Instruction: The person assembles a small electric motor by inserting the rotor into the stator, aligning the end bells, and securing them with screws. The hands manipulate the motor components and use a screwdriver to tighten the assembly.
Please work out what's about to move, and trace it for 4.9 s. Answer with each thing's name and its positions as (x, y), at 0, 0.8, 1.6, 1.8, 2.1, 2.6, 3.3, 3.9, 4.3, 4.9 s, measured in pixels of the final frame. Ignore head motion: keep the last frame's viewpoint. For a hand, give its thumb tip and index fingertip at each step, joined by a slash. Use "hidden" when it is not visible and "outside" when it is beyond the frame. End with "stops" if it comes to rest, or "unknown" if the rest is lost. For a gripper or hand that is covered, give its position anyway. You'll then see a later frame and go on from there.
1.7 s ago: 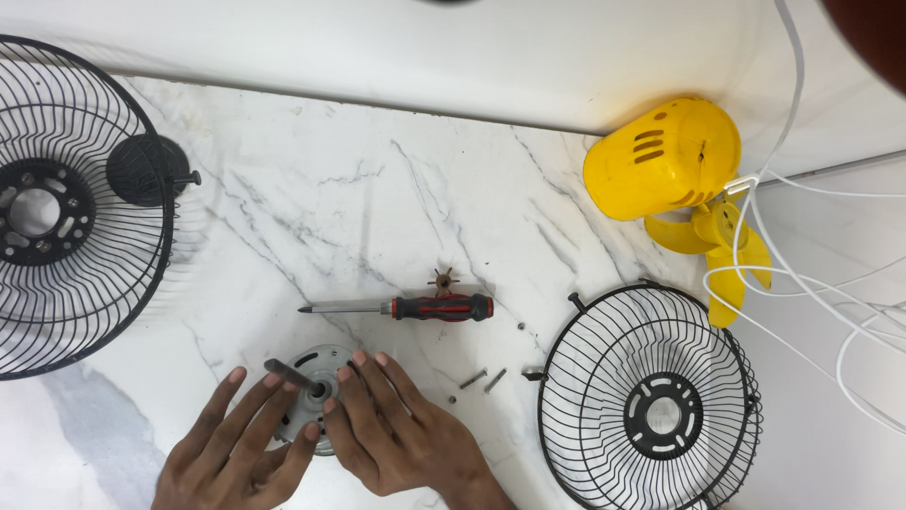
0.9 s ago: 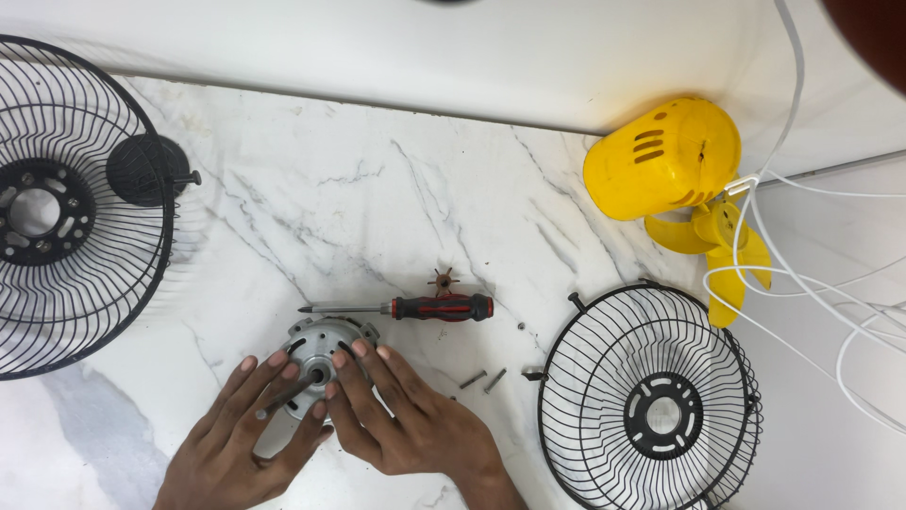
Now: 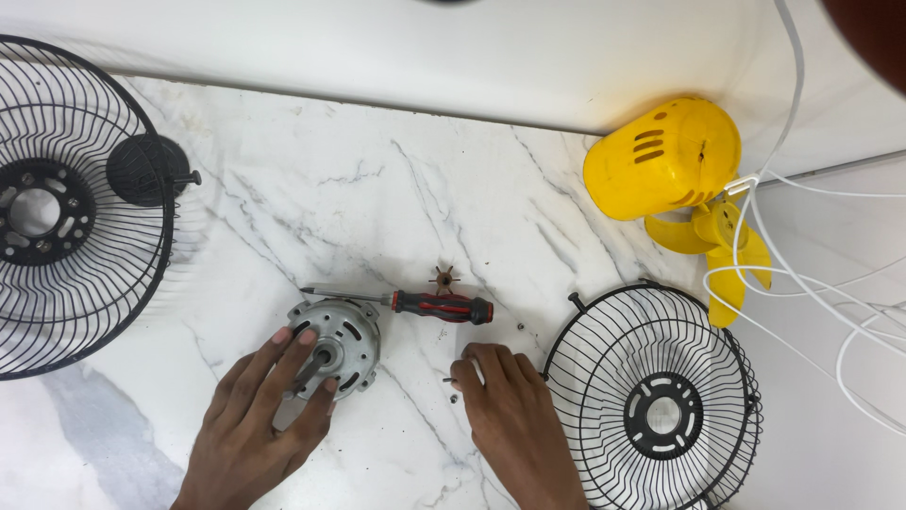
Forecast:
long metal screw: (450, 380) (365, 389) hidden hidden hidden hidden hidden hidden hidden hidden
left hand: (331, 407)/(331, 386) (331, 408)/(350, 381) (330, 402)/(350, 379) (328, 400)/(349, 378) (324, 399)/(347, 377) (327, 400)/(349, 377) (321, 393)/(348, 375) (318, 395)/(355, 374) (332, 393)/(370, 376) (325, 384)/(363, 367)
right hand: (468, 391)/(464, 374) (373, 425)/(373, 405) (363, 443)/(361, 412) (366, 431)/(363, 407) (365, 421)/(360, 394) (369, 404)/(364, 385) (410, 379)/(409, 356) (463, 417)/(455, 409) (479, 422)/(466, 411) (403, 399)/(403, 386)

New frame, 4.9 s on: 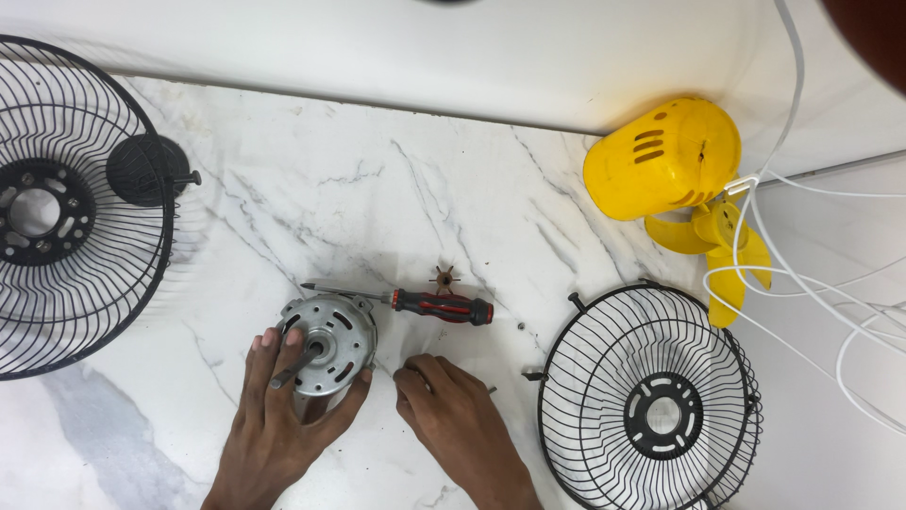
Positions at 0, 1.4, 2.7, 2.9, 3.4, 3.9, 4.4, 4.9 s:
right hand: (404, 399)/(404, 386) (378, 372)/(372, 361) (364, 375)/(370, 363) (367, 371)/(373, 360) (373, 374)/(374, 365) (371, 375)/(376, 360) (376, 370)/(375, 359) (367, 373)/(374, 360)

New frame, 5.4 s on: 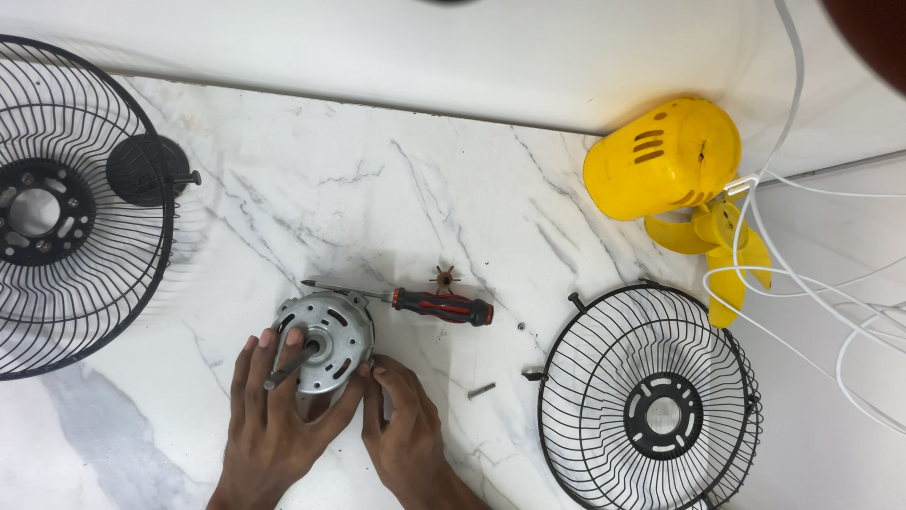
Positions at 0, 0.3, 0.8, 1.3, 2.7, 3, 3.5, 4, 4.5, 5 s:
right hand: (368, 380)/(384, 371) (370, 376)/(393, 360) (369, 378)/(380, 369) (369, 378)/(390, 364) (370, 379)/(381, 367) (373, 378)/(380, 367) (374, 379)/(379, 368) (376, 370)/(387, 357) (373, 373)/(377, 355) (372, 370)/(374, 354)

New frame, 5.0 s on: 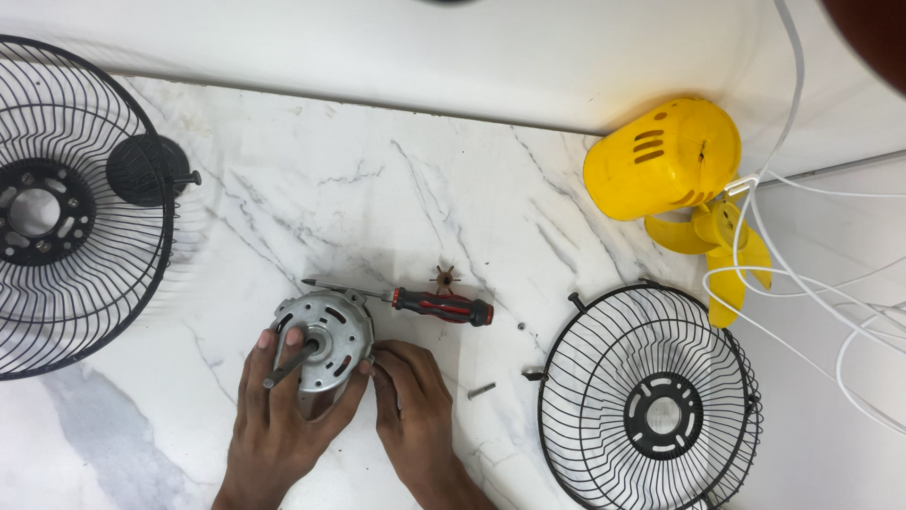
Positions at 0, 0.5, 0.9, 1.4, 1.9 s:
left hand: (341, 379)/(365, 362) (341, 379)/(363, 361) (344, 381)/(364, 363) (342, 381)/(364, 364) (354, 360)/(381, 339)

